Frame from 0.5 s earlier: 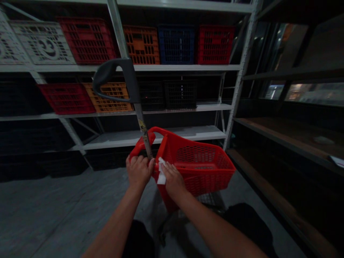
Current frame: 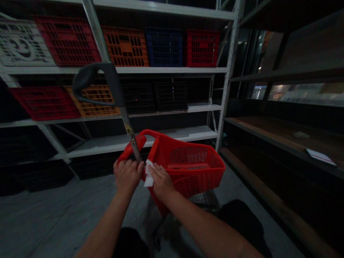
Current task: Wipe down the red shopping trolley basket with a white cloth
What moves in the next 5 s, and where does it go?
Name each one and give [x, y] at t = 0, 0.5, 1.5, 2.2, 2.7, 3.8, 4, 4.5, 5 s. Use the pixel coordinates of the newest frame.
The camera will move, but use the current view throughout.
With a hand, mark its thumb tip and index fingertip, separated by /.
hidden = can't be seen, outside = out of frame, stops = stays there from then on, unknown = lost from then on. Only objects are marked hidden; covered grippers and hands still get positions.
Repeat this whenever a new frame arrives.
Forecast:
red shopping trolley: [175, 172] [172, 171] [171, 170] [166, 165] [164, 164] [159, 168] [158, 169] [160, 170] [165, 168]
white cloth: [149, 174] [187, 173] [166, 172] [197, 178] [201, 171] [198, 175] [198, 172] [195, 186] [177, 201]
left hand: [143, 164]/[139, 167] [142, 162]/[138, 164] [139, 162]/[135, 164] [179, 171]/[178, 165] [188, 173]/[183, 172] [176, 184]/[174, 185] [177, 184]/[174, 184] [176, 187]/[174, 188] [167, 186]/[167, 187]
right hand: [154, 178]/[149, 166] [193, 177]/[186, 166] [173, 176]/[167, 166] [201, 183]/[193, 173] [204, 174]/[199, 167] [203, 181]/[196, 173] [203, 178]/[196, 170] [202, 190]/[194, 183] [184, 205]/[178, 196]

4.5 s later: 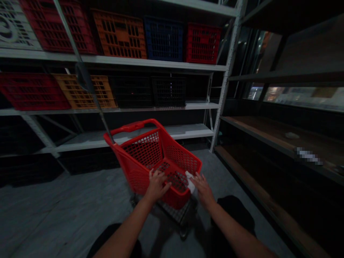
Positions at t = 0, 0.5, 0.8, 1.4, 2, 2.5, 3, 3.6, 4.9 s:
red shopping trolley: [156, 165] [160, 164] [160, 165] [157, 166] [157, 168] [156, 169] [157, 170] [158, 169] [149, 173]
white cloth: [190, 181] [172, 195] [180, 191] [193, 170] [182, 163] [180, 172] [180, 189] [179, 179] [158, 193]
left hand: [171, 182]/[169, 183] [163, 181]/[162, 182] [159, 179]/[157, 184] [182, 183]/[178, 189] [173, 192]/[167, 198] [164, 200]/[158, 205] [162, 200]/[154, 204] [162, 198]/[155, 203] [157, 202]/[156, 200]
right hand: [197, 186]/[189, 179] [179, 200]/[173, 191] [188, 196]/[180, 190] [195, 174]/[192, 172] [186, 165]/[181, 164] [183, 176]/[177, 174] [186, 197]/[179, 191] [182, 183]/[178, 178] [167, 195]/[158, 193]

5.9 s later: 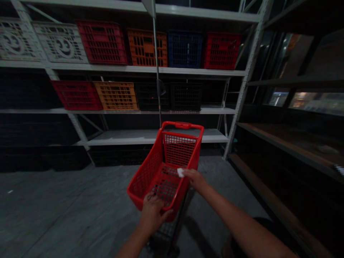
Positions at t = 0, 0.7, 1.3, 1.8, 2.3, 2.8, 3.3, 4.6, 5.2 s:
red shopping trolley: [169, 171] [176, 170] [177, 170] [172, 171] [168, 175] [165, 177] [165, 173] [165, 176] [165, 178]
white cloth: [181, 173] [187, 169] [165, 196] [174, 172] [191, 157] [191, 160] [214, 145] [214, 153] [196, 165]
left hand: [171, 209]/[165, 209] [168, 209]/[162, 208] [164, 209]/[159, 208] [166, 186]/[162, 185] [156, 186]/[150, 189] [157, 180]/[154, 183] [179, 169]/[174, 174] [179, 174]/[174, 180] [176, 176]/[170, 180]
right hand: [187, 177]/[180, 174] [193, 177]/[186, 171] [172, 204]/[165, 198] [181, 176]/[173, 171] [197, 163]/[189, 158] [199, 167]/[190, 160] [218, 149]/[215, 145] [217, 153]/[211, 151] [200, 164]/[199, 165]

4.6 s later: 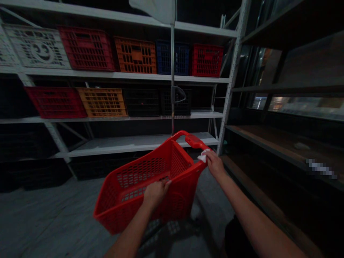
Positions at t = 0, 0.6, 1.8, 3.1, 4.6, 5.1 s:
red shopping trolley: [156, 184] [155, 186] [153, 183] [152, 178] stops
white cloth: [203, 156] [186, 170] [193, 160] [182, 144] [175, 156] [181, 165]
left hand: [170, 181]/[165, 187] [166, 183]/[161, 188] [176, 174]/[173, 174] [172, 179]/[168, 176] [165, 179]/[163, 175] [164, 179]/[162, 174]
right hand: [207, 157]/[201, 154] [190, 168]/[190, 170] [199, 168]/[193, 166] [184, 144]/[181, 144] [182, 163]/[183, 166] [189, 171]/[180, 170]

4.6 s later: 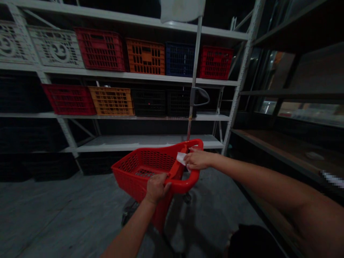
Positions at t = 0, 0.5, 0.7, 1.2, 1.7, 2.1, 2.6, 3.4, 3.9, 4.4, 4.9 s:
red shopping trolley: [159, 178] [158, 177] [158, 176] [160, 176] [164, 172] [163, 171] [160, 175] [156, 178] [158, 177] [163, 175] [167, 175]
white cloth: [182, 158] [188, 168] [193, 147] [180, 172] [194, 155] [183, 166] [183, 168] [184, 172] [186, 171] [196, 164] [186, 167]
left hand: [171, 182]/[168, 178] [170, 182]/[168, 176] [167, 182]/[166, 176] [154, 175]/[159, 171] [173, 171]/[165, 176] [172, 171]/[164, 176] [153, 181]/[148, 185] [157, 171]/[146, 177] [152, 169]/[141, 177] [150, 167]/[142, 172] [150, 165]/[144, 167]
right hand: [188, 167]/[189, 170] [196, 175]/[187, 173] [197, 152]/[192, 147] [175, 189]/[175, 173] [189, 157]/[196, 150] [176, 170]/[187, 165] unknown

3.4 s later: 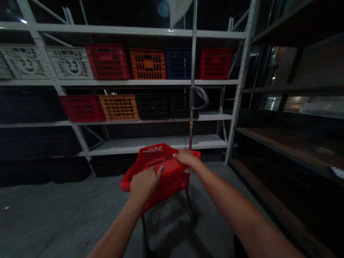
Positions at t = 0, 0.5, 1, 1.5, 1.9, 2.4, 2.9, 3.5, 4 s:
red shopping trolley: [161, 175] [163, 175] [168, 172] [171, 173] [173, 169] [174, 166] [174, 170] [174, 171] [180, 173]
white cloth: [188, 170] [189, 169] [198, 161] [188, 164] [199, 155] [191, 152] [183, 149] [179, 158] [176, 165]
left hand: [162, 169]/[152, 175] [157, 167]/[148, 175] [155, 165]/[149, 170] [155, 164]/[150, 166] [155, 159]/[153, 155] [183, 163]/[181, 168] [174, 168]/[173, 172] [173, 168]/[172, 173] [162, 169]/[162, 175]
right hand: [174, 154]/[178, 159] [181, 161]/[182, 165] [202, 164]/[195, 161] [186, 177]/[181, 169] [202, 157]/[196, 155] unknown

